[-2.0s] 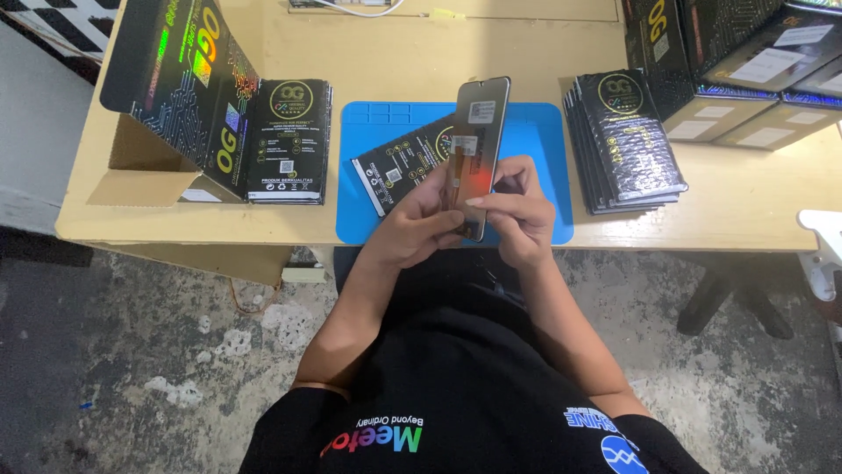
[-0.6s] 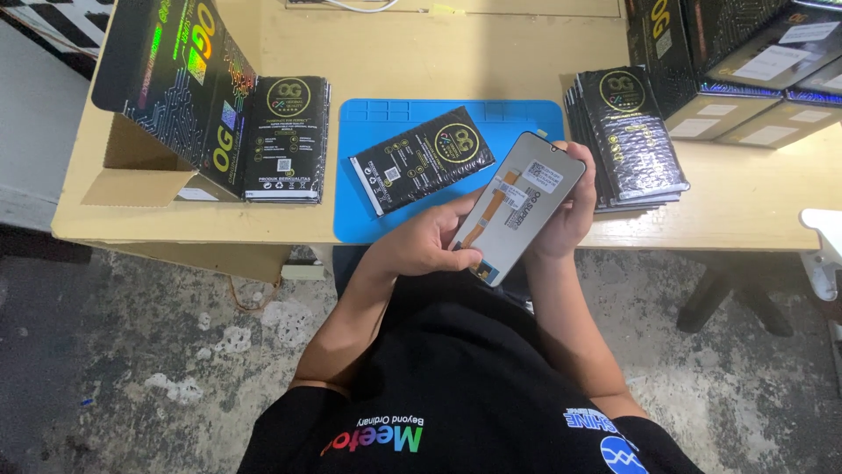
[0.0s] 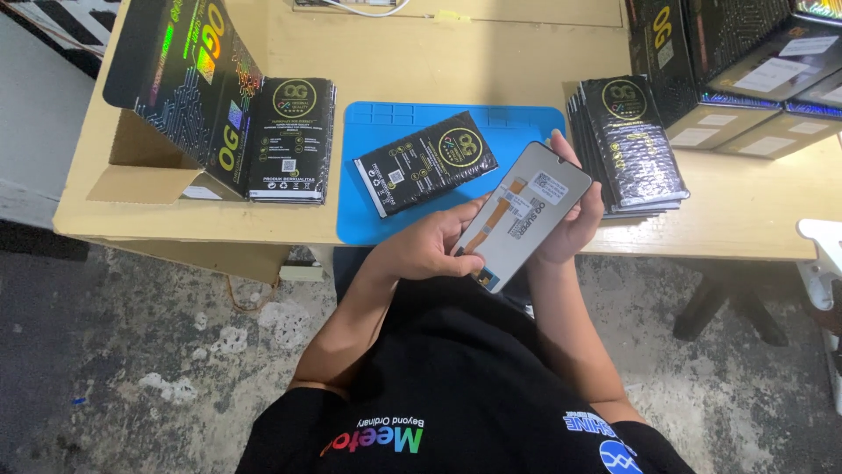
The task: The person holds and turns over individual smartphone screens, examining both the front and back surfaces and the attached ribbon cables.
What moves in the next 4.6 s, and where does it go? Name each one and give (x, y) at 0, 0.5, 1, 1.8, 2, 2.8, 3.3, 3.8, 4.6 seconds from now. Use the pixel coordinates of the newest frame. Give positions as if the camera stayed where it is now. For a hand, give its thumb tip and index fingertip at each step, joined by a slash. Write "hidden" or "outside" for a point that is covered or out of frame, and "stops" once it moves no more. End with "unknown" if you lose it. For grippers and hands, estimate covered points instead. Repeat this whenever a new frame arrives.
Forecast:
smartphone screen: (521, 217) (521, 216) (497, 180) (509, 162) (515, 162) (510, 174) (501, 207) (484, 213) (475, 219)
left hand: (480, 267)/(504, 206) (486, 266)/(511, 196) (485, 237)/(483, 167) (511, 248)/(532, 180) (510, 237)/(542, 192) (526, 263)/(553, 249) (511, 227)/(533, 214) (467, 166)/(470, 139) (442, 157)/(452, 151)
right hand: (593, 185)/(560, 136) (596, 186)/(574, 145) (547, 166)/(554, 128) (514, 180)/(514, 131) (516, 176)/(505, 127) (518, 195)/(497, 133) (503, 215)/(484, 143) (488, 243)/(475, 161) (476, 252)/(470, 165)

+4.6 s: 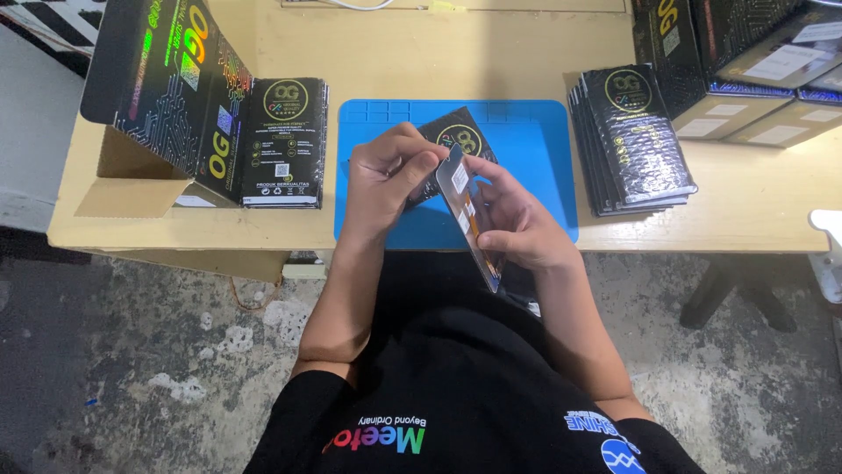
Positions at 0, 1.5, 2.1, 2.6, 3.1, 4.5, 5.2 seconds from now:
smartphone screen: (470, 217) (511, 168) (457, 128) (484, 149) (556, 129) (561, 153) (569, 160)
black OG bubble pouch: (434, 149) (434, 149) (434, 149) (434, 149) (421, 154) (416, 165) (416, 155)
left hand: (434, 155)/(444, 148) (452, 205)/(468, 197) (421, 182)/(425, 193) (430, 192)/(431, 197) (443, 193)/(407, 121) (433, 195)/(408, 117) (429, 189)/(402, 111)
right hand: (472, 250)/(465, 161) (508, 171)/(491, 133) (485, 202)/(472, 153) (503, 176)/(490, 176) (564, 153)/(554, 180) (561, 169)/(548, 164) (567, 180)/(553, 177)

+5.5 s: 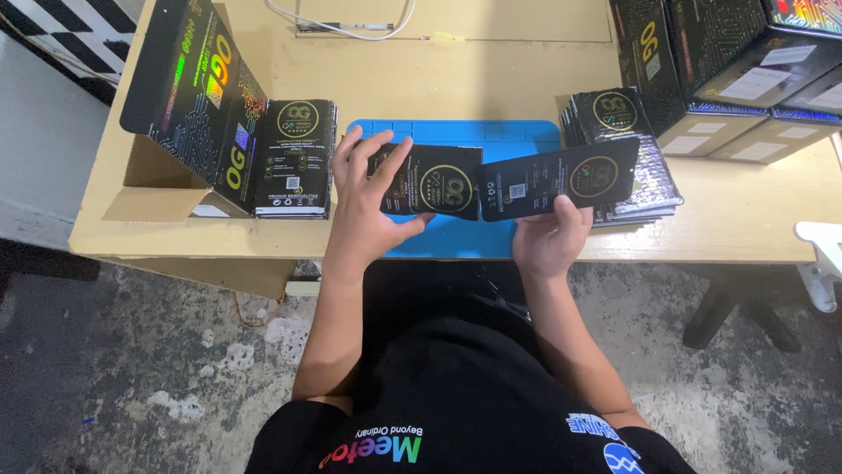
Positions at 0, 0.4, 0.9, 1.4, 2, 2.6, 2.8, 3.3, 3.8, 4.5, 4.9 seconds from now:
smartphone screen: (558, 180) (556, 178) (515, 191) (512, 183) (482, 164) hidden hidden hidden hidden hidden hidden
black OG bubble pouch: (421, 180) (422, 182) (429, 181) (428, 182) (421, 181) (391, 162) (408, 163) (506, 136) (651, 156) (630, 155) (629, 153)
left hand: (430, 214)/(413, 140) (430, 211)/(413, 142) (439, 214)/(419, 140) (443, 218)/(416, 141) (438, 215)/(407, 135) (451, 220)/(375, 135) (473, 220)/(412, 154) (457, 213)/(448, 163) (470, 224)/(472, 193) (479, 237)/(482, 220) (478, 237)/(481, 222)
right hand: (560, 189)/(551, 186) (549, 195)/(545, 186) (487, 207)/(479, 181) (496, 220)/(500, 183) (470, 230)/(473, 174) (441, 250)/(456, 177) (440, 241)/(440, 194) (532, 215)/(563, 169) (679, 200)/(674, 192) (585, 214)/(653, 178) (576, 216)/(653, 173)

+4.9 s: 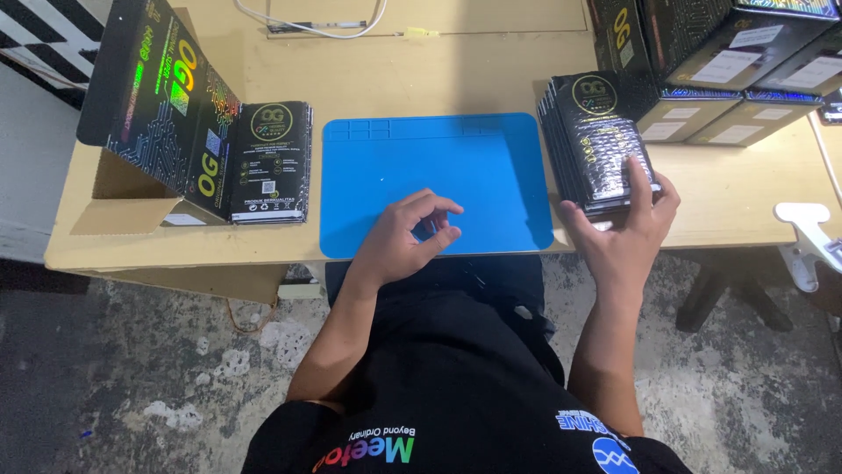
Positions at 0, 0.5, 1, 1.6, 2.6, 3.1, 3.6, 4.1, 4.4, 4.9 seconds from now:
black OG bubble pouch: (270, 161) (270, 161) (270, 161) (298, 161) (429, 189) (433, 188) (426, 196) (412, 173) (396, 160) (395, 152)
smartphone screen: hidden hidden hidden hidden hidden hidden hidden (502, 168) (510, 151) (527, 123)
clear printed protective film: hidden hidden hidden hidden hidden hidden hidden (502, 168) (510, 151) (527, 123)
left hand: (459, 230)/(463, 215) (460, 232)/(465, 221) (361, 187)/(353, 163) (332, 200)/(321, 182) (413, 225)/(413, 168) (411, 227)/(398, 156) (411, 222)/(419, 175) (398, 205)/(389, 155) (387, 194)/(368, 146) (395, 193)/(365, 146)
right hand: (558, 204)/(632, 158) (566, 212)/(672, 164) (494, 228)/(511, 193) (403, 224)/(402, 204) (499, 188)/(503, 181) (499, 185)/(502, 182) (471, 203)/(463, 197) (510, 183)/(497, 175) (547, 164)/(535, 157) (573, 168)/(562, 153)

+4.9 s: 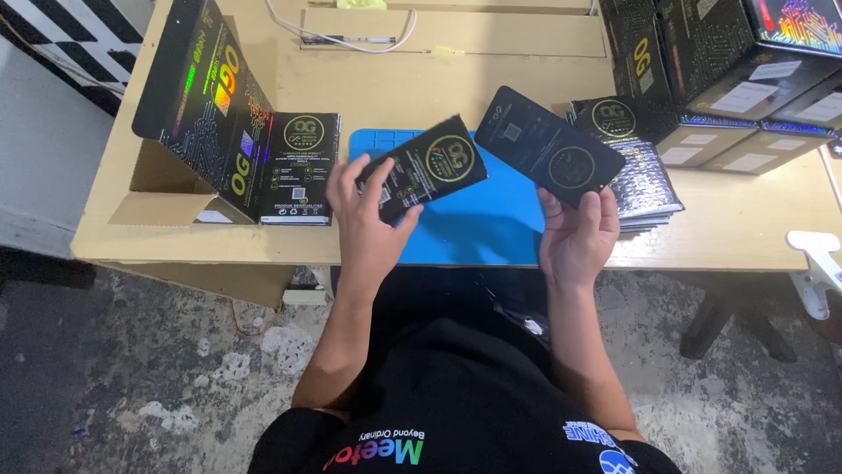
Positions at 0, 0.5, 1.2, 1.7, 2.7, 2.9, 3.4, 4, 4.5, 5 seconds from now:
black OG bubble pouch: (421, 169) (440, 197) (424, 220) stops
smartphone screen: (549, 147) (533, 157) (487, 204) (479, 211) (481, 208) (480, 207) (477, 205) (466, 191) (457, 183) (450, 170)
clear printed protective film: (549, 147) (533, 157) (487, 204) (479, 211) (481, 208) (480, 207) (475, 206) (460, 202) (453, 206) (448, 209)
left hand: (416, 208)/(390, 162) (436, 217)/(435, 197) (423, 227)/(418, 206) (427, 238)/(427, 221) (430, 240)/(430, 221) (430, 240)/(430, 221) (426, 238)/(428, 220) (419, 230)/(417, 209) (406, 216)/(406, 195) (393, 202)/(380, 188)
right hand: (591, 193)/(582, 178) (581, 202)/(574, 183) (559, 211)/(537, 199) (552, 210)/(529, 193) (556, 207)/(559, 201) (555, 207)/(557, 204) (536, 215)/(539, 218) (513, 226)/(517, 230) (516, 227)/(515, 229) (511, 226)/(508, 229)

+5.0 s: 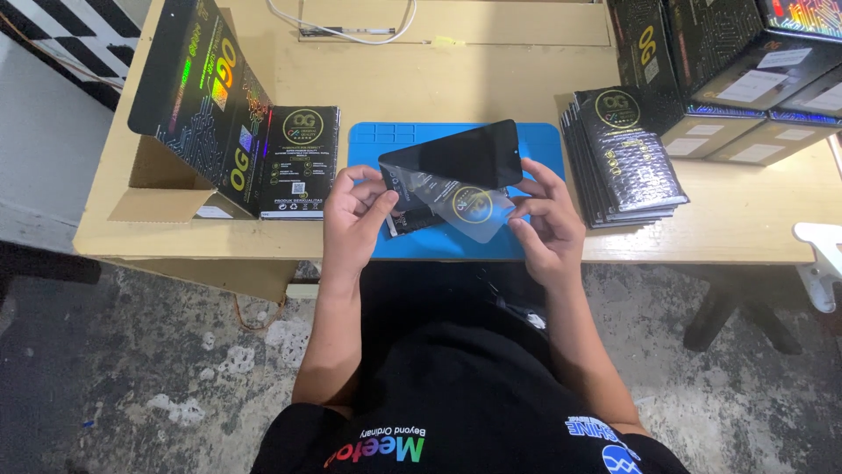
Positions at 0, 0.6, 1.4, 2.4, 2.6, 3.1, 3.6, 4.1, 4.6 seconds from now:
clear printed protective film: (449, 200) (449, 204) (450, 218) (450, 225) stops

